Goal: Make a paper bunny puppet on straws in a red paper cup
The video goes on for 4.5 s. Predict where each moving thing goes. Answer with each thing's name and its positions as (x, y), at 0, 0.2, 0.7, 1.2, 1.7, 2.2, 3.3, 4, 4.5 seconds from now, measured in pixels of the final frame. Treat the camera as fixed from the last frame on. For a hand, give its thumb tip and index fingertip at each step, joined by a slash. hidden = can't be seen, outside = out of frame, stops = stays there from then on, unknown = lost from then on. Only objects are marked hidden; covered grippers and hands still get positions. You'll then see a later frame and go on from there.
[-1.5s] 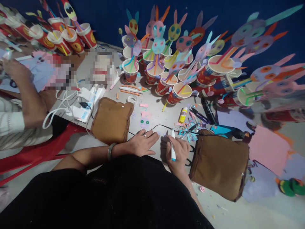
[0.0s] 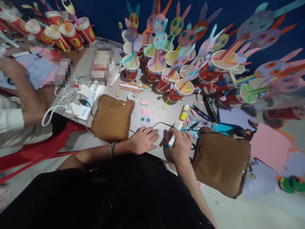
white marker with blue end: (174, 135) (179, 140) (194, 142) (175, 139) (173, 135) (179, 148) (176, 144) (177, 135) (178, 144)
small lavender paper cutout: hidden hidden hidden hidden hidden (162, 145) (159, 146) (164, 140) (166, 137)
left hand: (157, 146)/(158, 135) (156, 145)/(158, 135) (156, 145)/(158, 135) (156, 144)/(158, 135) (154, 144)/(157, 137) (160, 143)/(160, 143) (157, 142)/(158, 142) (160, 153)/(161, 138) (161, 155)/(162, 138)
right hand: (169, 133)/(169, 130) (171, 133)/(173, 130) (179, 135)/(186, 133) (166, 137)/(167, 134) (166, 134)/(167, 132) (163, 146)/(170, 143) (163, 144)/(166, 141) (165, 132)/(171, 130) (169, 142)/(169, 139)

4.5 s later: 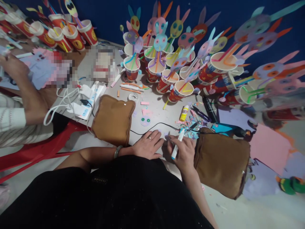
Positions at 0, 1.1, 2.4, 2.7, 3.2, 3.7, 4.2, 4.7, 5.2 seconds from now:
white marker with blue end: (178, 144) (171, 144) (184, 150) (180, 148) (182, 147) (182, 147) (183, 147) (182, 147) (180, 146)
right hand: (169, 142)/(169, 140) (165, 141)/(163, 138) (178, 146)/(177, 137) (172, 140)/(174, 137) stops

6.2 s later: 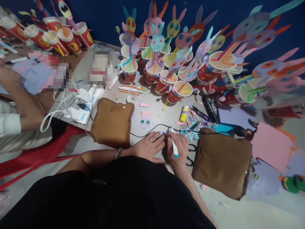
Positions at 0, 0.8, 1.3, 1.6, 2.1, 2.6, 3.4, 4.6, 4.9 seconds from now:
white marker with blue end: (173, 143) (173, 143) (190, 150) (184, 148) (178, 148) stops
right hand: (170, 139)/(168, 133) (170, 138)/(168, 131) (183, 142)/(181, 135) (175, 141)/(176, 138) (171, 142)/(171, 141) stops

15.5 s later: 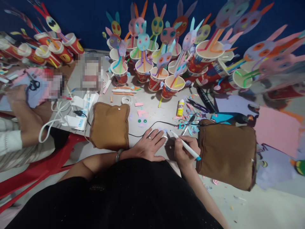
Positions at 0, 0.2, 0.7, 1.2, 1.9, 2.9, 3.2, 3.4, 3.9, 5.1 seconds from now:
white marker with blue end: (185, 146) (186, 145) (184, 145) (180, 144) (172, 143) (172, 140) stops
left hand: (165, 159)/(165, 138) (164, 159)/(165, 138) (158, 152)/(159, 136) stops
right hand: (179, 137)/(178, 137) (178, 137)/(178, 137) (176, 137)/(177, 137) (172, 138)/(173, 137) (165, 138)/(166, 137) (166, 135)/(166, 134) stops

